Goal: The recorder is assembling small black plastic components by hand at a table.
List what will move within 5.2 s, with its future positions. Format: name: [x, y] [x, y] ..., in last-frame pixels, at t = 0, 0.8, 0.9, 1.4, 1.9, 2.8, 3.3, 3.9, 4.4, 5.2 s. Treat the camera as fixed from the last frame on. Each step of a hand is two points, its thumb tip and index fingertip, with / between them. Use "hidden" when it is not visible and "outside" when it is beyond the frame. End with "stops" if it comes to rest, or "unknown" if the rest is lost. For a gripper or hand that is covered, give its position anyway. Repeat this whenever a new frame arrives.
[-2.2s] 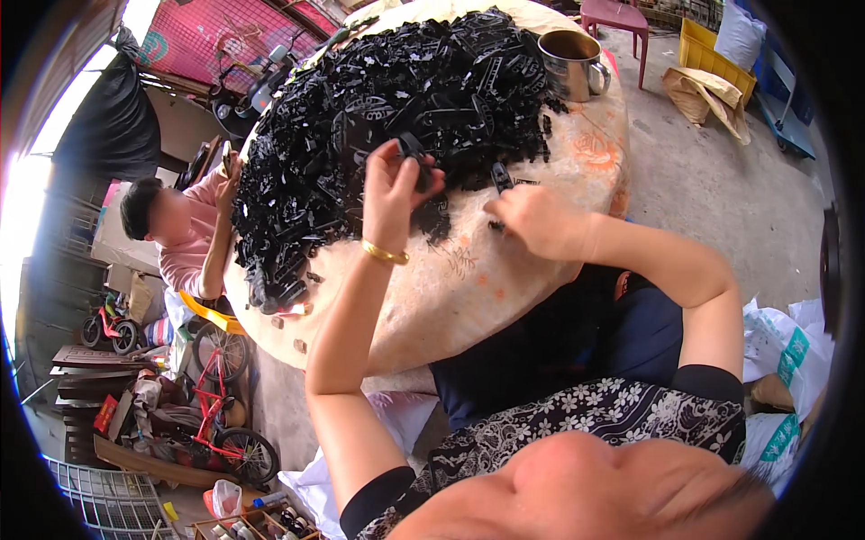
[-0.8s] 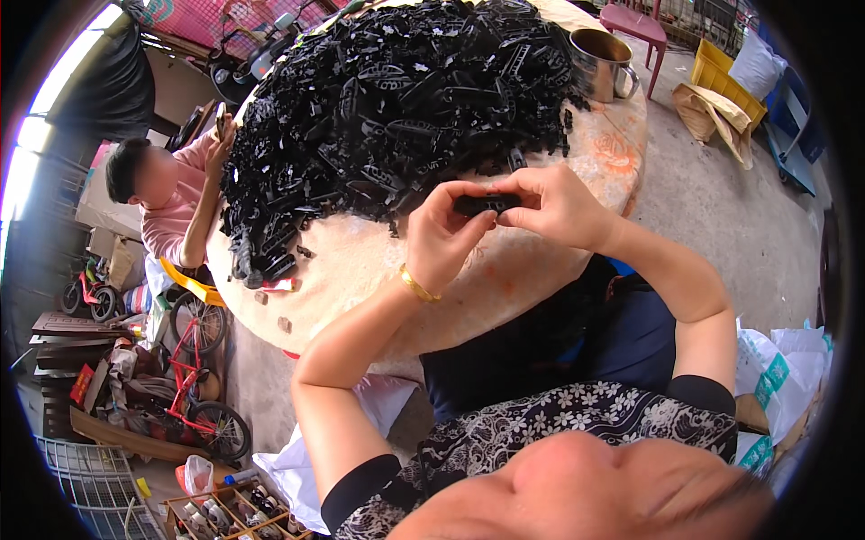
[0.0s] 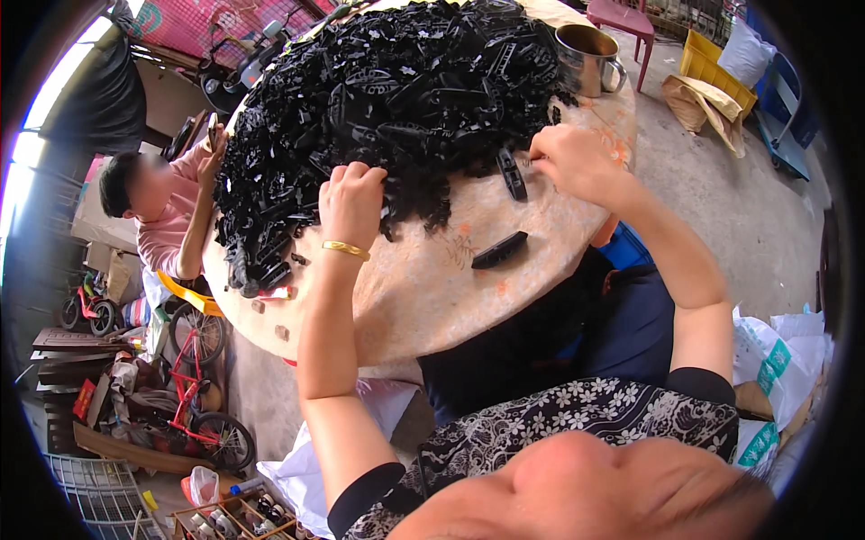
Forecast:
black oval plastic shell: hidden [453, 201] [448, 199] [455, 196] [449, 199] [503, 232] [495, 246] stops
black oval plastic shell: [512, 175] [512, 175] [512, 175] [512, 175] [512, 175] [512, 175] [502, 167] [479, 198] [472, 189] [475, 204]
left hand: [375, 187]/[381, 175] [471, 211]/[464, 175] [468, 207]/[462, 179] [467, 202]/[461, 179] [462, 199]/[454, 175] [506, 234]/[498, 233] [503, 176]/[477, 173] [492, 205]/[488, 183] [473, 189]/[484, 172] [488, 220]/[486, 185]
right hand: [535, 167]/[540, 156] [487, 198]/[483, 189] [486, 199]/[481, 191] [490, 197]/[480, 186] [493, 208]/[479, 187] [547, 150]/[560, 137] [554, 141]/[556, 129] [501, 194]/[499, 181] [504, 192]/[496, 183] [504, 210]/[491, 184]

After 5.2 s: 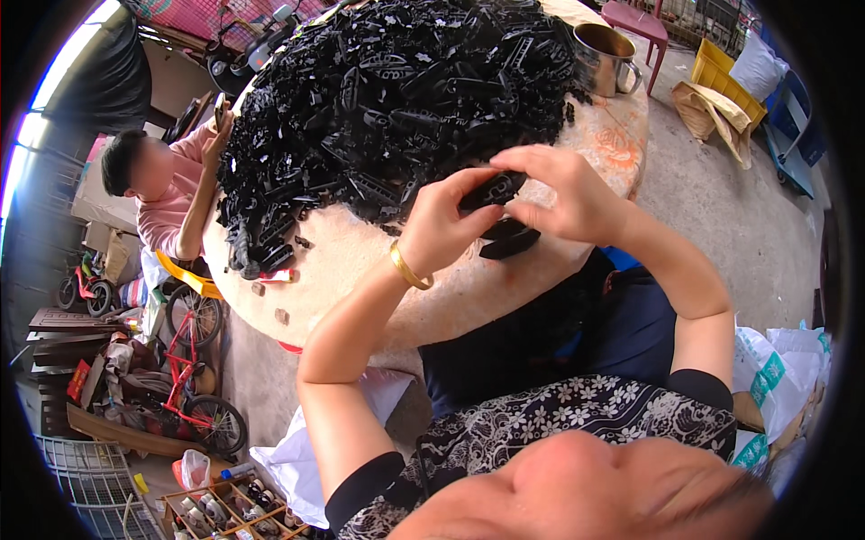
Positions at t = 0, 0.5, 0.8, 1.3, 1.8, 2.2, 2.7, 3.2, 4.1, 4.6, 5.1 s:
black oval plastic shell: [492, 192] [506, 210] [522, 227] stops
black oval plastic shell: hidden hidden [425, 122] [436, 137] [486, 170] [480, 167] [507, 189] [519, 211] stops
black oval plastic shell: hidden hidden hidden hidden hidden hidden hidden [389, 182] [463, 165] [463, 168] [481, 170]
left hand: [499, 210]/[498, 176] [430, 131]/[431, 108] [412, 144]/[414, 122] [434, 144]/[429, 126] [476, 175]/[471, 157] [472, 171]/[466, 153] [443, 184]/[441, 152] [372, 193]/[377, 170] [473, 180]/[469, 161] [469, 175]/[470, 157] [480, 180]/[473, 156]
right hand: [516, 201]/[505, 174] [520, 208]/[520, 194] [504, 168]/[501, 158] [500, 152]/[500, 144] [495, 165]/[493, 150] [492, 170]/[492, 156] [517, 200]/[515, 186] [508, 160]/[503, 146] [492, 172]/[489, 160] [501, 185]/[489, 170] [496, 184]/[492, 169]

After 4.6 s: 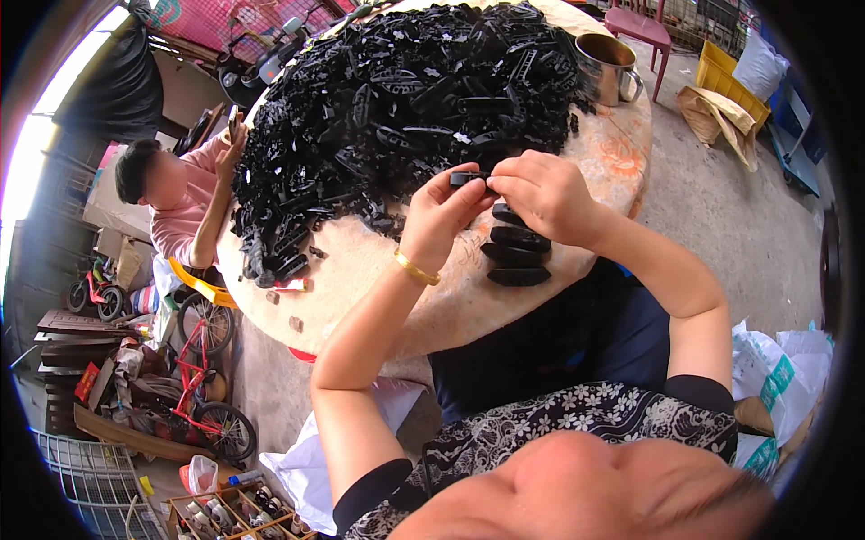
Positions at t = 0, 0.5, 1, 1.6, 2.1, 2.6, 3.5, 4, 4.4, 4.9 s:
black oval plastic shell: [470, 181] [487, 183] [522, 214] stops
black oval plastic shell: hidden hidden [441, 134] [455, 174] [481, 195] [476, 186] [494, 184] [520, 211] stops
black oval plastic shell: hidden hidden hidden hidden hidden hidden hidden hidden [446, 163] [498, 187]
left hand: [477, 188]/[478, 170] [487, 192]/[481, 169] [427, 144]/[432, 125] [463, 187]/[448, 162] [493, 207]/[483, 182] [490, 196]/[483, 174] [496, 193]/[490, 160] [424, 160]/[423, 139] [436, 158]/[448, 145] [494, 196]/[493, 170]
right hand: [507, 197]/[496, 183] [503, 196]/[499, 181] [522, 180]/[527, 165] [540, 163]/[542, 156] [510, 194]/[503, 183] [510, 194]/[503, 183] [512, 199]/[503, 173] [543, 165]/[539, 153] [536, 160]/[533, 149] [519, 189]/[520, 176]

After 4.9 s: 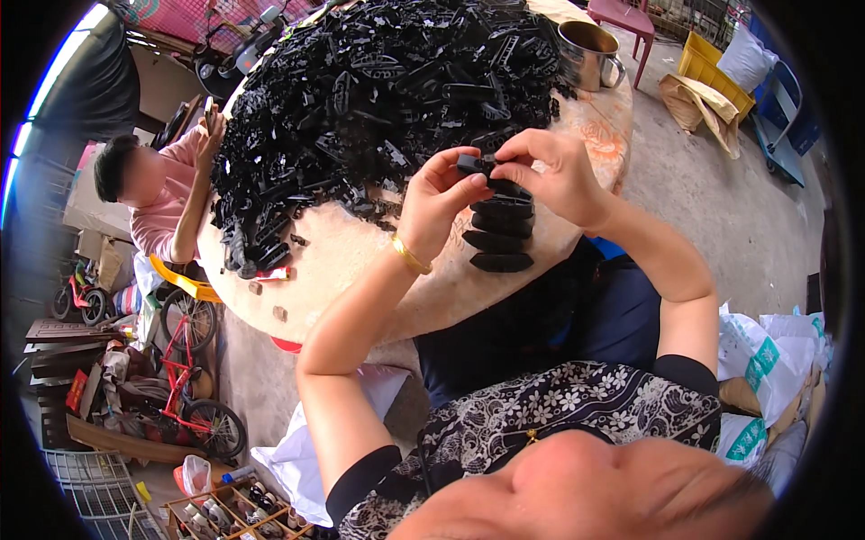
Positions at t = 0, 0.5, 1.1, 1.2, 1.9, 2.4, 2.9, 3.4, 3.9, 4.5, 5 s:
black oval plastic shell: [481, 169] [471, 185] [472, 187] [472, 186] [492, 188] [505, 192] stops
black oval plastic shell: hidden hidden hidden hidden hidden hidden [409, 142] [465, 170] [464, 166] [467, 170] [518, 175]
left hand: [477, 178]/[476, 152] [459, 162]/[482, 155] [483, 196]/[486, 174] [484, 198]/[483, 169] [402, 168]/[405, 146] [383, 182]/[373, 157] [406, 155]/[400, 137] [470, 182]/[465, 157] [475, 177]/[462, 157] [471, 177]/[466, 156] [484, 152]/[478, 140]
right hand: [502, 171]/[504, 158] [507, 179]/[496, 176] [511, 192]/[494, 182] [505, 189]/[491, 170] [510, 189]/[508, 180] [530, 145]/[529, 132] [542, 126]/[540, 117] [519, 130]/[503, 107] [493, 167]/[492, 154] [494, 178]/[484, 158] [531, 173]/[528, 162]

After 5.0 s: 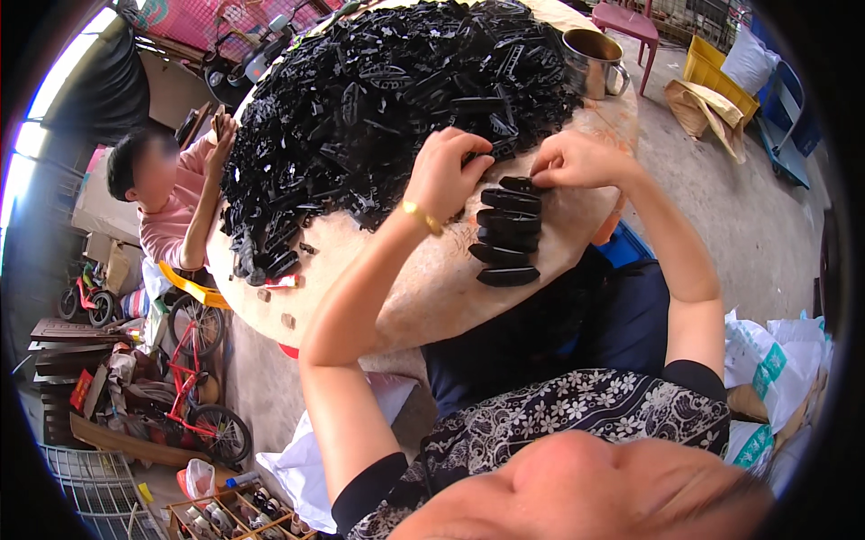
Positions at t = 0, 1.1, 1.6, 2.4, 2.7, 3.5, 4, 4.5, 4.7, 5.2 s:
black oval plastic shell: [492, 151] [475, 153] [482, 159] [542, 179] stops
black oval plastic shell: [477, 104] [477, 104] [477, 104] [480, 100] [480, 99] [494, 163] [483, 162] [489, 166] [493, 168] [534, 175]
left hand: [489, 163]/[483, 150] [469, 154]/[463, 134] [484, 165]/[476, 145] [474, 117]/[481, 95] [470, 110]/[469, 97] [494, 174]/[490, 150] [485, 166]/[483, 147] [490, 171]/[485, 150] [495, 174]/[492, 154] [494, 144]/[510, 132]
right hand: [536, 183]/[533, 172] [518, 136]/[516, 118] [514, 172]/[505, 160] [549, 168]/[550, 161] [539, 138]/[539, 133] [516, 163]/[515, 151] [520, 180]/[509, 168] [508, 182]/[500, 162] [512, 184]/[504, 165] [531, 145]/[539, 141]

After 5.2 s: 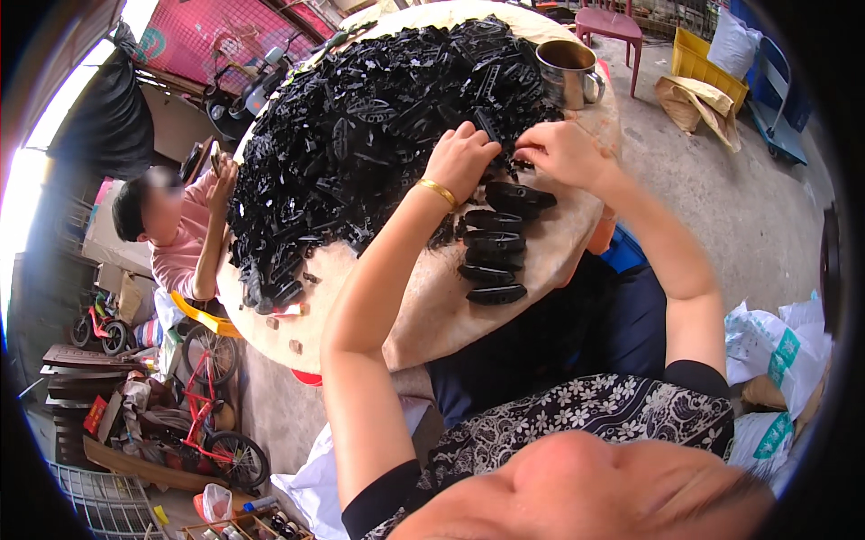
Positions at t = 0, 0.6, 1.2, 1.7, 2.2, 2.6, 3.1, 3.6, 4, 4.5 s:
black oval plastic shell: [491, 151] [479, 170] [474, 172] [475, 201] [487, 194] [510, 217] stops
black oval plastic shell: hidden hidden hidden [488, 130] [488, 130] [488, 130] [497, 134] [474, 160] [475, 169] [473, 172]
left hand: [482, 164]/[496, 151] [469, 176]/[471, 154] [462, 168]/[470, 151] [470, 175]/[488, 179] [486, 210]/[485, 183] [511, 228]/[511, 202] [485, 135]/[498, 126] [467, 166]/[470, 145] [478, 180]/[473, 150] [466, 168]/[478, 148]
right hand: [516, 162]/[525, 157] [501, 163]/[495, 151] [500, 164]/[497, 158] [508, 198]/[492, 186] [504, 204]/[492, 177] [516, 160]/[517, 151] [518, 165]/[519, 156] [496, 163]/[498, 153] [497, 169]/[499, 159] [501, 171]/[499, 158]

